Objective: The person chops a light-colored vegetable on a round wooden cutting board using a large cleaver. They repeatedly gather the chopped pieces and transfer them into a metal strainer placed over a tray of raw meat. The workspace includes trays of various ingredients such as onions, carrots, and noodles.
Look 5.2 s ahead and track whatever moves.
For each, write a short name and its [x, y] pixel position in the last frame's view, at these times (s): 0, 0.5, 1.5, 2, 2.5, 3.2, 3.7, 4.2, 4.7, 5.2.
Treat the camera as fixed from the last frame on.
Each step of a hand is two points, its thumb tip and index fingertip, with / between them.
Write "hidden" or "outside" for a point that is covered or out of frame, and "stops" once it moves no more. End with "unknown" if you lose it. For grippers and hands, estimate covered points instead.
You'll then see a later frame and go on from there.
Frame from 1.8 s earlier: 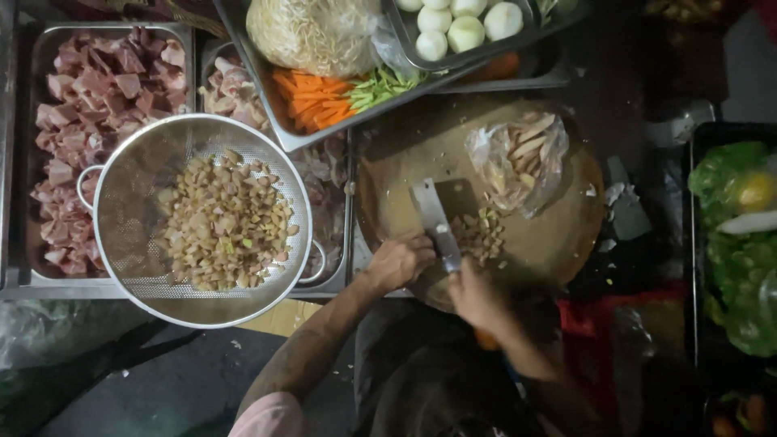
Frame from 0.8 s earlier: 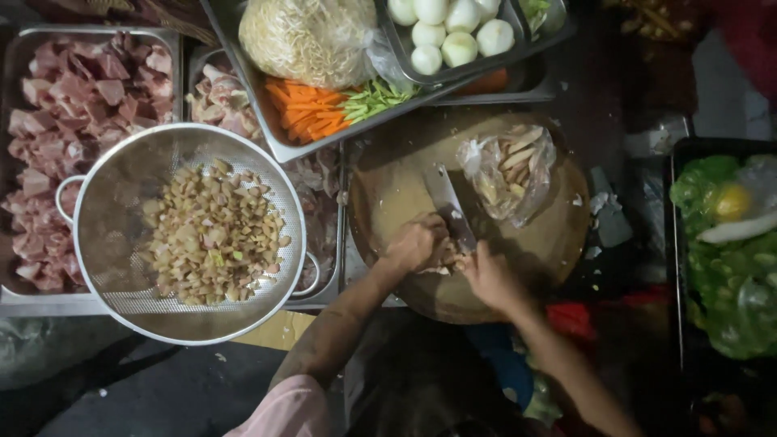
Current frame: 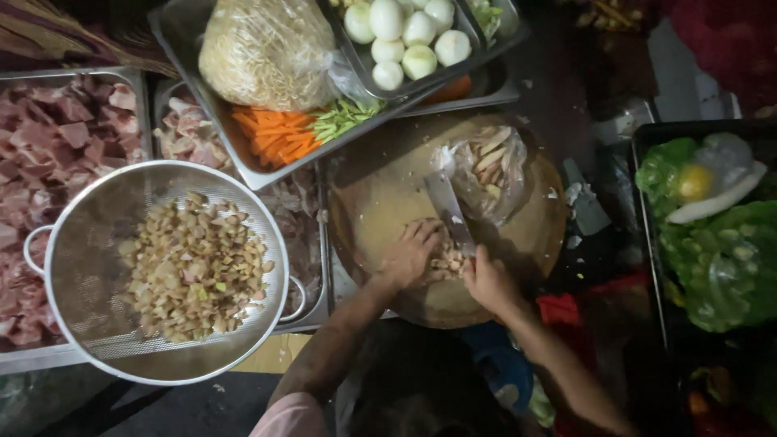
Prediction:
cleaver with orange handle: [456, 226] [481, 228] [459, 290] [389, 282] [441, 275] [445, 300] [360, 320] [440, 264] [452, 267] [450, 264]
batch of diced pale vegetable: [447, 257] [443, 251] [463, 262] [363, 244] hidden hidden hidden hidden hidden hidden
left hand: [448, 265]/[444, 239] [465, 313]/[466, 256] [484, 275]/[480, 236] [366, 254]/[345, 234] [117, 285]/[118, 295] [460, 296]/[427, 253] [209, 284]/[145, 283] [513, 179]/[501, 153] [491, 172]/[502, 145] [488, 184]/[480, 175]
right hand: [469, 264]/[478, 254] [489, 264]/[483, 269] [457, 318]/[458, 316] [395, 320]/[404, 321] [457, 311]/[461, 331] [453, 332]/[450, 327] [400, 348]/[414, 349] [448, 290]/[443, 278] [460, 295]/[468, 297] [460, 293]/[468, 294]

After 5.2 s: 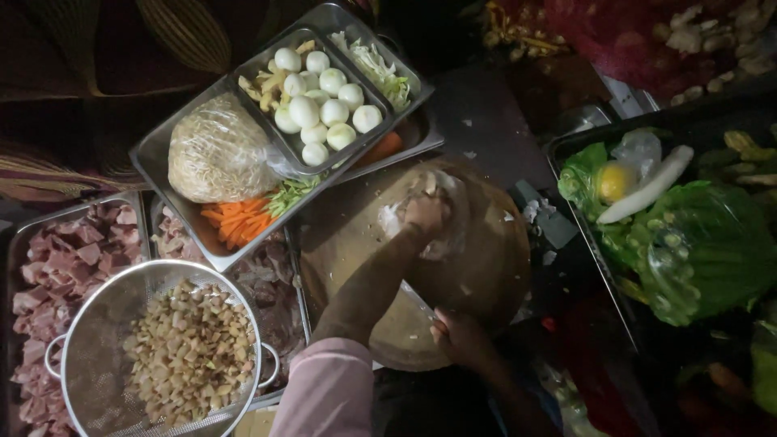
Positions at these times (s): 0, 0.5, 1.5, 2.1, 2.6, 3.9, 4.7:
cleaver with orange handle: [420, 303] [442, 283] [447, 294] [444, 299] [416, 286] [405, 288] [394, 292]
handful of pale vegetable pieces: hidden [403, 246] [384, 304] [392, 307] [393, 300] [381, 311] [378, 315]
left hand: [444, 220]/[437, 214] [413, 256]/[415, 235] [414, 351]/[383, 290] [394, 317]/[383, 284] [403, 308]/[399, 294] [387, 322]/[386, 310] [388, 318]/[384, 307]
right hand: [434, 330]/[442, 330] [454, 312]/[454, 296] [465, 327]/[470, 312] [461, 333]/[469, 323] [435, 318]/[443, 307] [423, 313]/[430, 304] [412, 327]/[419, 310]

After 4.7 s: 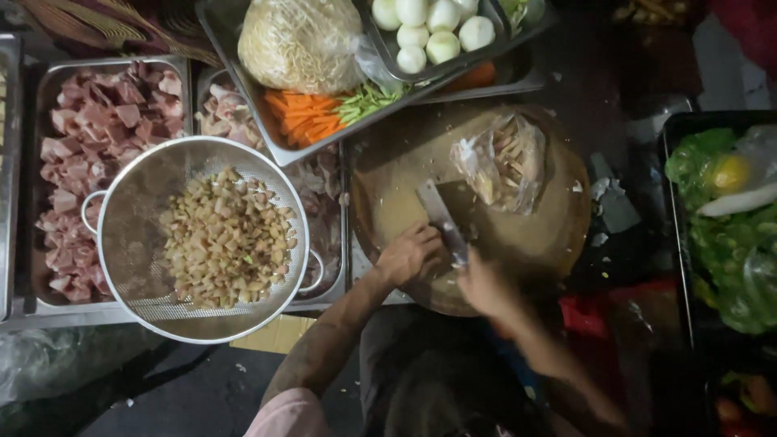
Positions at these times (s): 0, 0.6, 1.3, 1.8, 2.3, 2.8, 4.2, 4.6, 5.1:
cleaver with orange handle: [450, 237] [450, 239] [447, 228] [441, 235] [435, 229] [428, 232] [480, 220] [499, 230] [531, 283]
handful of pale vegetable pieces: [435, 255] [432, 258] [441, 251] [441, 252] [447, 243] [447, 238] [467, 240] stops
left hand: [445, 261]/[441, 249] [437, 264]/[434, 255] [440, 257]/[437, 248] [433, 258]/[430, 257] [424, 262]/[426, 255] [423, 262]/[426, 256] [477, 248]/[470, 231] [478, 237]/[469, 212] [465, 238]/[444, 225]
right hand: [462, 275]/[470, 261] [461, 269]/[465, 260] [467, 261]/[474, 251] [457, 270]/[464, 259] [449, 270]/[457, 261] [444, 269]/[451, 259] [494, 251]/[500, 248] [502, 263]/[498, 255] [533, 312]/[529, 311]

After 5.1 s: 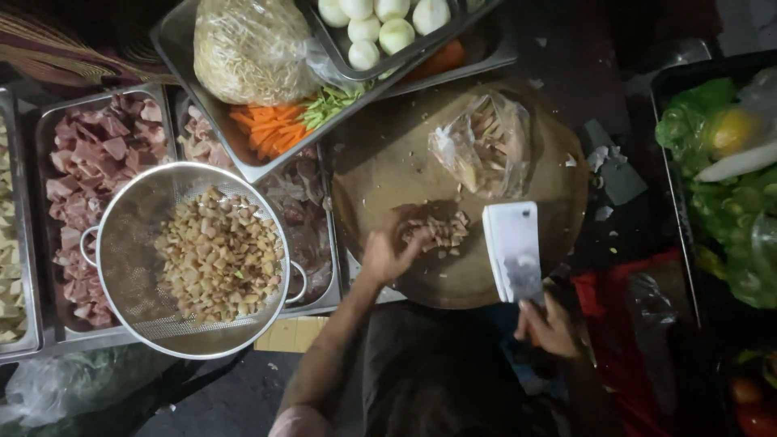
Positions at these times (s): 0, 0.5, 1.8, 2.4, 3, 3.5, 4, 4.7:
cleaver with orange handle: [518, 269] [472, 264] [467, 249] [465, 237] [465, 237] [465, 237] [454, 250] [482, 218]
handful of pale vegetable strips: hidden hidden hidden hidden hidden hidden [492, 135] [445, 226]
left hand: [432, 234]/[416, 221] [468, 256]/[436, 204] [475, 171]/[477, 146] [482, 148]/[472, 138] [511, 167]/[518, 134] [509, 165]/[515, 139] [493, 143]/[498, 119] [445, 245]/[446, 208]
right hand: [523, 299]/[520, 298] [469, 293]/[472, 293] [479, 277]/[468, 253] [485, 203]/[507, 184] [507, 167]/[512, 161] [484, 281]/[489, 251] [472, 283]/[472, 266] [502, 266]/[513, 239]

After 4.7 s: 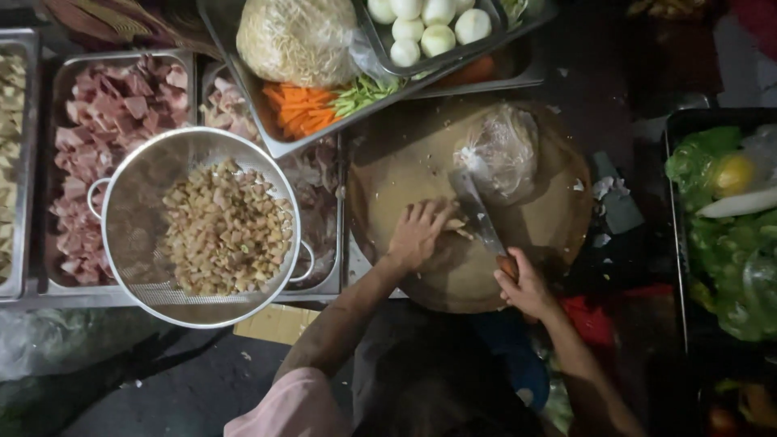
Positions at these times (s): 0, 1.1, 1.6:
handful of pale vegetable strips: [450, 225] [434, 222] [443, 236]
left hand: [448, 243]/[454, 208] [462, 243]/[456, 224] [455, 231]/[452, 219]
right hand: [496, 273]/[509, 249] [492, 247]/[501, 241] [488, 251]/[498, 238]

